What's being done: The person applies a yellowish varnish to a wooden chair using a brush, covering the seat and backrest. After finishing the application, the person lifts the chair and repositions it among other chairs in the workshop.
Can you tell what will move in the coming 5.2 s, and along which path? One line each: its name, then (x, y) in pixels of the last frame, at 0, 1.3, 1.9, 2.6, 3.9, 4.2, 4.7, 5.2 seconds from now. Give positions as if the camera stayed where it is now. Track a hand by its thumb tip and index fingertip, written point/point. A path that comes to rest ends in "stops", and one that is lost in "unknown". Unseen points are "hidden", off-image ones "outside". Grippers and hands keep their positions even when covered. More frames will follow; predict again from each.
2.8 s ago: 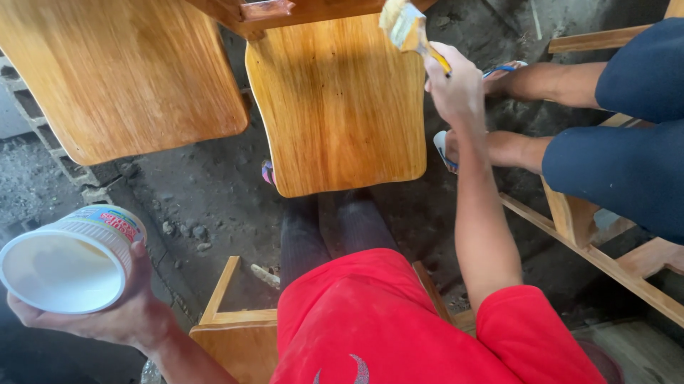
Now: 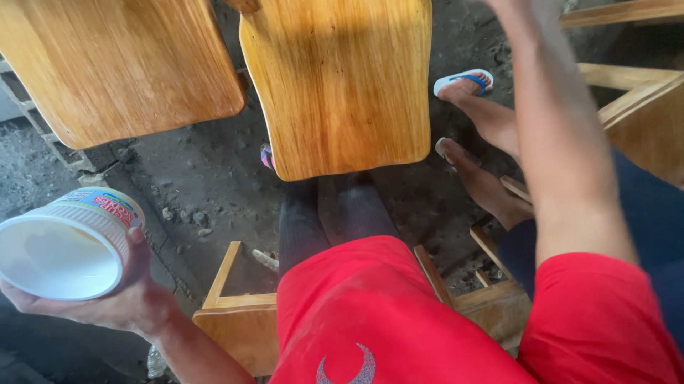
white plastic varnish cup: (71, 244) (73, 261) (97, 250) (180, 246) (167, 271) (165, 275) (180, 267) (182, 265)
yellow-handled paintbrush: hidden hidden (400, 22) (303, 49) (274, 12) (269, 9) (280, 16) (288, 23)
left hand: (133, 219)/(3, 272) (133, 234)/(6, 292) (164, 223)/(38, 281) (234, 240)/(123, 264) (220, 265)/(116, 284) (217, 268)/(117, 285) (231, 266)/(130, 276) (234, 263)/(132, 274)

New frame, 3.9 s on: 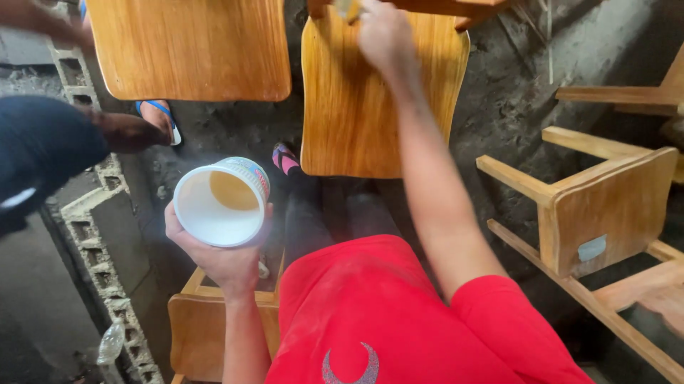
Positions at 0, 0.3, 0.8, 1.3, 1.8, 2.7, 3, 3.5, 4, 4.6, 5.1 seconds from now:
white plastic varnish cup: (222, 202) (220, 205) (234, 202) (236, 201) (229, 202) (231, 210) (230, 213) (223, 215) (226, 208) (230, 204) (233, 207)
yellow-handled paintbrush: (351, 11) (350, 5) (359, 13) (358, 23) (380, 43) (408, 46) (406, 44) (384, 39) (425, 45) (469, 38) (477, 27)
left hand: (270, 209)/(175, 201) (267, 211)/(173, 203) (279, 212)/(187, 199) (281, 210)/(190, 197) (276, 212)/(182, 200) (274, 220)/(183, 210) (276, 222)/(183, 212) (268, 224)/(175, 216) (270, 220)/(176, 204) (276, 217)/(182, 199) (280, 218)/(186, 198)
right hand: (373, 18)/(358, 4) (368, 15)/(365, 21) (370, 48)/(365, 27) (347, 71)/(359, 34) (380, 83)/(391, 59) (399, 86)/(414, 62) (394, 75)/(408, 57) (388, 79)/(396, 55) (414, 82)/(431, 63) (469, 69)/(479, 46) (488, 50)/(487, 35)

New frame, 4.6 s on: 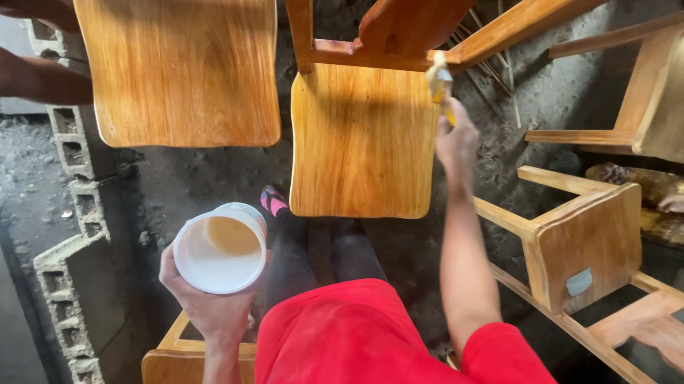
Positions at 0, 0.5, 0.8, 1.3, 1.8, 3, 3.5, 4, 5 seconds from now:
white plastic varnish cup: (220, 249) (223, 251) (223, 252) (225, 253) (233, 254) (229, 254) (229, 253) (231, 252) (223, 256)
yellow-handled paintbrush: (444, 92) (450, 83) (446, 83) (442, 87) (451, 84) (349, 85) (330, 81) (310, 94) (309, 96)
left hand: (267, 260)/(172, 245) (271, 262)/(176, 244) (269, 263)/(176, 246) (271, 265)/(177, 246) (276, 270)/(181, 247) (270, 266)/(180, 248) (272, 265)/(182, 245) (273, 266)/(185, 241) (266, 271)/(180, 245)
right hand: (445, 117)/(453, 98) (461, 102)/(458, 89) (453, 101)/(456, 88) (453, 107)/(457, 90) (462, 106)/(460, 91) (346, 113)/(355, 94) (333, 114)/(338, 91) (323, 125)/(323, 99) (311, 106)/(313, 103)

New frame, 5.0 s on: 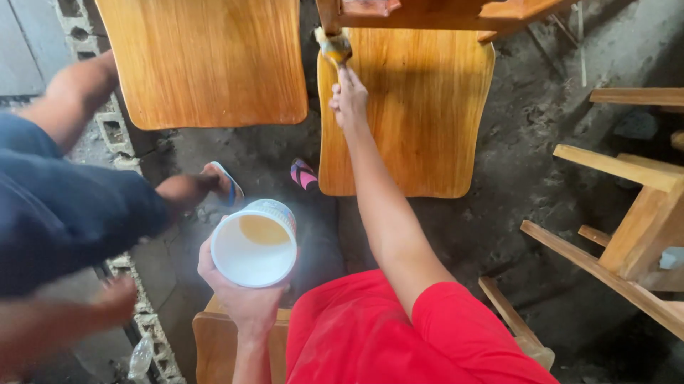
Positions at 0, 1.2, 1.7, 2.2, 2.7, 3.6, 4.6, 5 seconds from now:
yellow-handled paintbrush: (339, 58) (391, 42) (392, 39) (364, 34) outside (369, 3) outside outside
left hand: (298, 258)/(211, 233) (305, 250)/(213, 230) (293, 258)/(208, 234) (309, 267)/(224, 231) (299, 262)/(195, 236) (300, 259)/(200, 236) (293, 265)/(189, 244) (293, 266)/(187, 245)
right hand: (342, 69)/(343, 65) (389, 79)/(398, 56) (389, 71)/(394, 52) (370, 67)/(374, 51) (372, 52)/(367, 23) (392, 54)/(383, 43) (401, 29)/outside (391, 33)/outside

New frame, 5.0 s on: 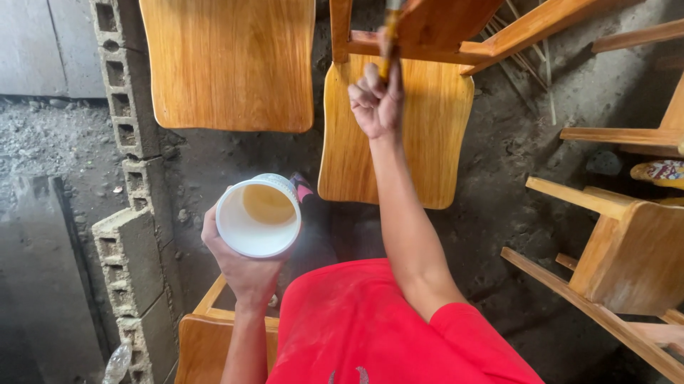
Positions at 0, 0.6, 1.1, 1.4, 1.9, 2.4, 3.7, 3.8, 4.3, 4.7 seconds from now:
white plastic varnish cup: (259, 215) (257, 215) (263, 204) (279, 198) (285, 202) (291, 199) (323, 194) (323, 194) (322, 196) (309, 198)
yellow-handled paintbrush: (391, 26) (366, 24) (443, 68) (579, 53) (570, 37) (515, 55) (461, 75) (456, 82) (486, 83) (401, 99)
left hand: (298, 233)/(213, 204) (296, 234)/(213, 206) (302, 223)/(229, 188) (320, 219)/(246, 178) (329, 221)/(252, 179) (333, 220)/(256, 178) (360, 212)/(290, 169) (359, 213)/(290, 170) (355, 215)/(290, 173) (340, 218)/(275, 179)
right hand: (388, 57)/(380, 30) (384, 48)/(372, 30) (460, 100)/(459, 101) (549, 95)/(571, 87) (535, 75)/(569, 67) (503, 94)/(522, 77) (460, 106)/(469, 90) (454, 111)/(464, 93) (477, 110)/(487, 97) (412, 124)/(415, 107)

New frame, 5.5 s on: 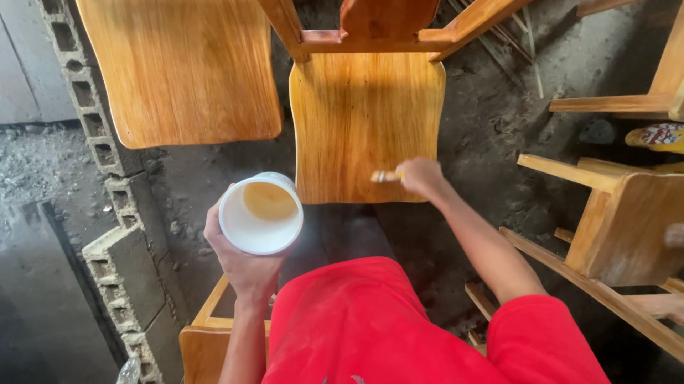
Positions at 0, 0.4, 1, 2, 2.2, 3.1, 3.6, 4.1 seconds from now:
white plastic varnish cup: (261, 213) (276, 204) (301, 194) (297, 224) (300, 221) (224, 239) (218, 241) (222, 233)
yellow-handled paintbrush: (398, 176) (396, 123) (366, 229) (321, 246) (330, 259) (322, 111) (313, 107) (312, 134)
left hand: (300, 230)/(224, 200) (310, 218)/(241, 186) (326, 211)/(264, 173) (326, 236)/(267, 201) (326, 233)/(263, 201) (262, 248)/(186, 226) (251, 249)/(186, 230) (256, 240)/(187, 221)
right hand: (400, 174)/(398, 172) (413, 141)/(417, 128) (420, 263)/(419, 224) (345, 257)/(367, 255) (368, 273)/(393, 272) (344, 132)/(332, 115) (324, 124)/(319, 117) (321, 140)/(316, 138)

